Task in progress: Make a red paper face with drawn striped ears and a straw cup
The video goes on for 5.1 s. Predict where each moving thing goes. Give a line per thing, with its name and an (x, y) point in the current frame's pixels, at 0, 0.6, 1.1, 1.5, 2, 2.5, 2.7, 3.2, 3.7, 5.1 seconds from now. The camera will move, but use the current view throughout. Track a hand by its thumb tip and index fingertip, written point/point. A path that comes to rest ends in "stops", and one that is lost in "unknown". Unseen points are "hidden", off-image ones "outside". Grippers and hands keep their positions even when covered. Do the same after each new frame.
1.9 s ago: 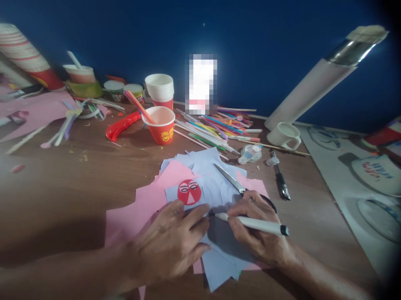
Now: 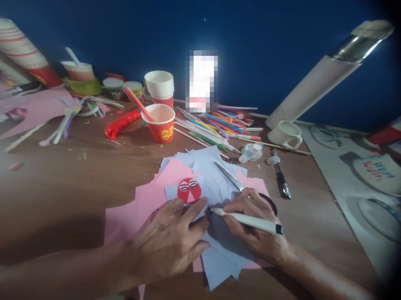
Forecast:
white marker with black end: (249, 221) (248, 219) (250, 216) (251, 216) (255, 212) (249, 209) (248, 209) (245, 211) (247, 211) (251, 209)
right hand: (229, 212)/(226, 216) (230, 211)/(226, 214) (231, 208)/(228, 212) (231, 208)/(229, 212) (235, 206)/(232, 207) (231, 203)/(228, 205) (230, 203)/(227, 204) (227, 204)/(224, 207) (229, 205)/(226, 209) (233, 203)/(231, 205)

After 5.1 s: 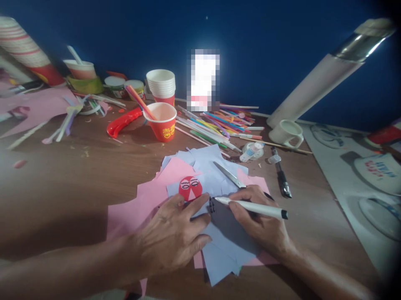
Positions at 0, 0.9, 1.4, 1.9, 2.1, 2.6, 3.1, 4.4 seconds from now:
white marker with black end: (252, 207) (251, 207) (258, 202) (252, 205) (242, 211) (238, 216) (242, 217) (249, 218)
narrow paper strip with black pattern: (212, 203) (212, 203) (212, 203) (210, 201) (211, 202) (212, 210) stops
left hand: (210, 235)/(210, 225) (210, 236)/(209, 232) (208, 235)/(210, 228) (208, 229)/(214, 214) (206, 227)/(214, 218) (196, 219)/(210, 213) (199, 225)/(206, 221) (205, 228)/(212, 217)
right hand: (234, 200)/(232, 203) (233, 200)/(232, 205) (238, 198)/(236, 193) (235, 200)/(228, 194) (231, 205)/(218, 197) (231, 210)/(216, 202) (230, 211)/(219, 203) (227, 209)/(222, 212)

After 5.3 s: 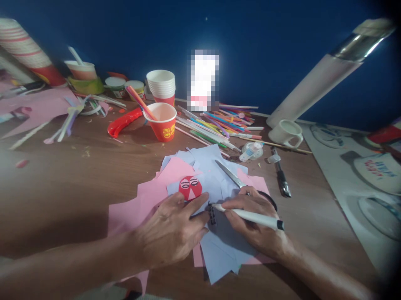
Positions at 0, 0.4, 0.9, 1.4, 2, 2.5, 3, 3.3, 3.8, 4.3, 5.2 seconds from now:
white marker with black end: (249, 216) (251, 212) (251, 214) (252, 210) (253, 207) (250, 209) stops
right hand: (229, 207)/(224, 211) (231, 203)/(226, 207) (233, 205)/(227, 211) (233, 203)/(227, 206) (234, 203)/(229, 200) (233, 203)/(227, 203) (226, 204)/(223, 205) (225, 205)/(223, 206) (227, 205)/(224, 207) (230, 201)/(226, 204) (230, 203)/(226, 208)

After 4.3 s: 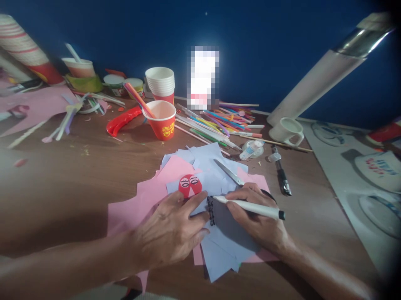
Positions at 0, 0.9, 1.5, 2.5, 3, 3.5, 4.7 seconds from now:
white marker with black end: (250, 207) (249, 209) (253, 207) (264, 206) (247, 203) (242, 205) (258, 227)
left hand: (205, 229)/(208, 219) (206, 229)/(208, 220) (206, 228)/(207, 219) (195, 213)/(202, 217) (196, 224)/(206, 223) (198, 224)/(202, 223) unknown
right hand: (230, 200)/(226, 202) (231, 201)/(226, 206) (234, 201)/(230, 201) (240, 196)/(235, 190) (238, 198)/(228, 193) (233, 203)/(227, 199) (250, 224)/(236, 220)

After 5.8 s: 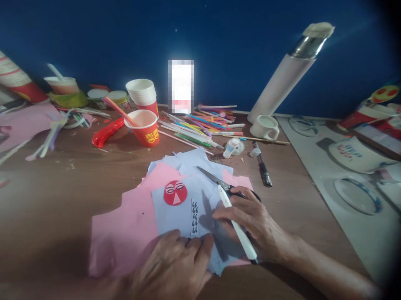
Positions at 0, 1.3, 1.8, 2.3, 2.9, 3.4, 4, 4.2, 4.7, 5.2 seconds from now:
white marker with black end: (237, 223) (237, 212) (239, 213) (263, 230) (257, 228) (261, 248) (260, 253) (261, 253) (261, 247) (260, 247)
left hand: (213, 262)/(213, 240) (203, 262)/(206, 255) (202, 258)/(215, 242) (202, 260)/(208, 252) (200, 263)/(208, 253) (201, 262)/(210, 250) (198, 262)/(213, 248) (199, 261)/(212, 249) (202, 261)/(212, 247) (198, 262)/(211, 248)
right hand: (228, 221)/(217, 220) (229, 212)/(216, 206) (227, 213)/(218, 204) (235, 223)/(234, 226) (235, 224)/(234, 232) (232, 234)/(235, 240) (229, 239)/(232, 244) (230, 239)/(233, 245) (233, 235)/(236, 245) (232, 234)/(236, 243)

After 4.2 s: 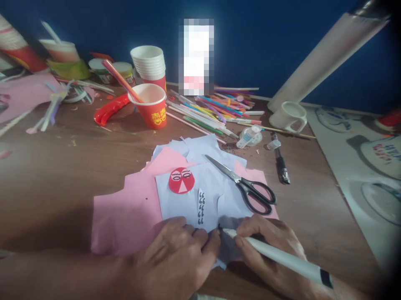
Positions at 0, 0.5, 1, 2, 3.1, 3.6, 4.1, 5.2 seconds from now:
white marker with black end: (276, 255) (277, 250) (276, 249) (275, 241) (273, 245) (276, 243) (274, 244) (273, 236)
right hand: (239, 236)/(242, 242) (243, 232)/(246, 243) (243, 230)/(246, 240) (244, 223)/(242, 231) (241, 228)/(243, 237) (243, 226)/(244, 235) (242, 226)/(244, 235) (243, 217)/(243, 225)

